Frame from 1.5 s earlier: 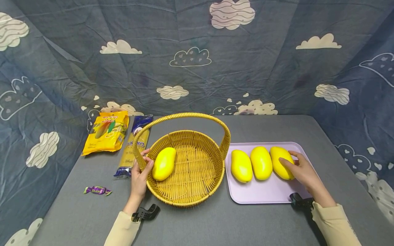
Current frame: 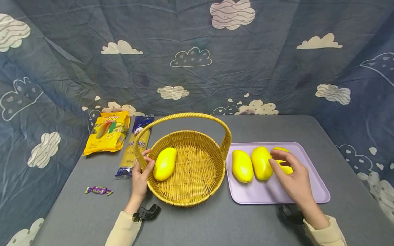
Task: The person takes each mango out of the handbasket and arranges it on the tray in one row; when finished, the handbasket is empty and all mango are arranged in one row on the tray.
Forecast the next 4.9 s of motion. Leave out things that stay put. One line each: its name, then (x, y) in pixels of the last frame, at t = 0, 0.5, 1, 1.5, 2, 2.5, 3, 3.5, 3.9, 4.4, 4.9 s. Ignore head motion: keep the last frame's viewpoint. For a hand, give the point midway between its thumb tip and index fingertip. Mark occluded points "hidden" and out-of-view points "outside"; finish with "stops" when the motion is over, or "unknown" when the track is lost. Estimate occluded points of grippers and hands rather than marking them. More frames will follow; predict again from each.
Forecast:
yellow mango: (165, 164) (165, 164) (165, 164) (165, 164) (165, 164) (165, 164) (163, 165) (166, 166) (168, 168) (173, 172) (178, 172)
right hand: (275, 156) (237, 162) (204, 163) (187, 155) (179, 156) (176, 154) (171, 154) (168, 154) (169, 156) (172, 162) (177, 162)

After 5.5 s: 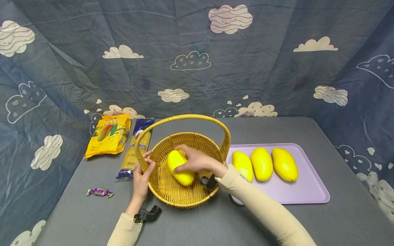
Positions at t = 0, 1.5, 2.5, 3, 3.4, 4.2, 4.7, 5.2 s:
yellow mango: (180, 168) (204, 158) (263, 151) (290, 150) (306, 151) (307, 162) stops
right hand: (180, 159) (210, 152) (273, 149) (300, 146) (316, 146) (315, 157) stops

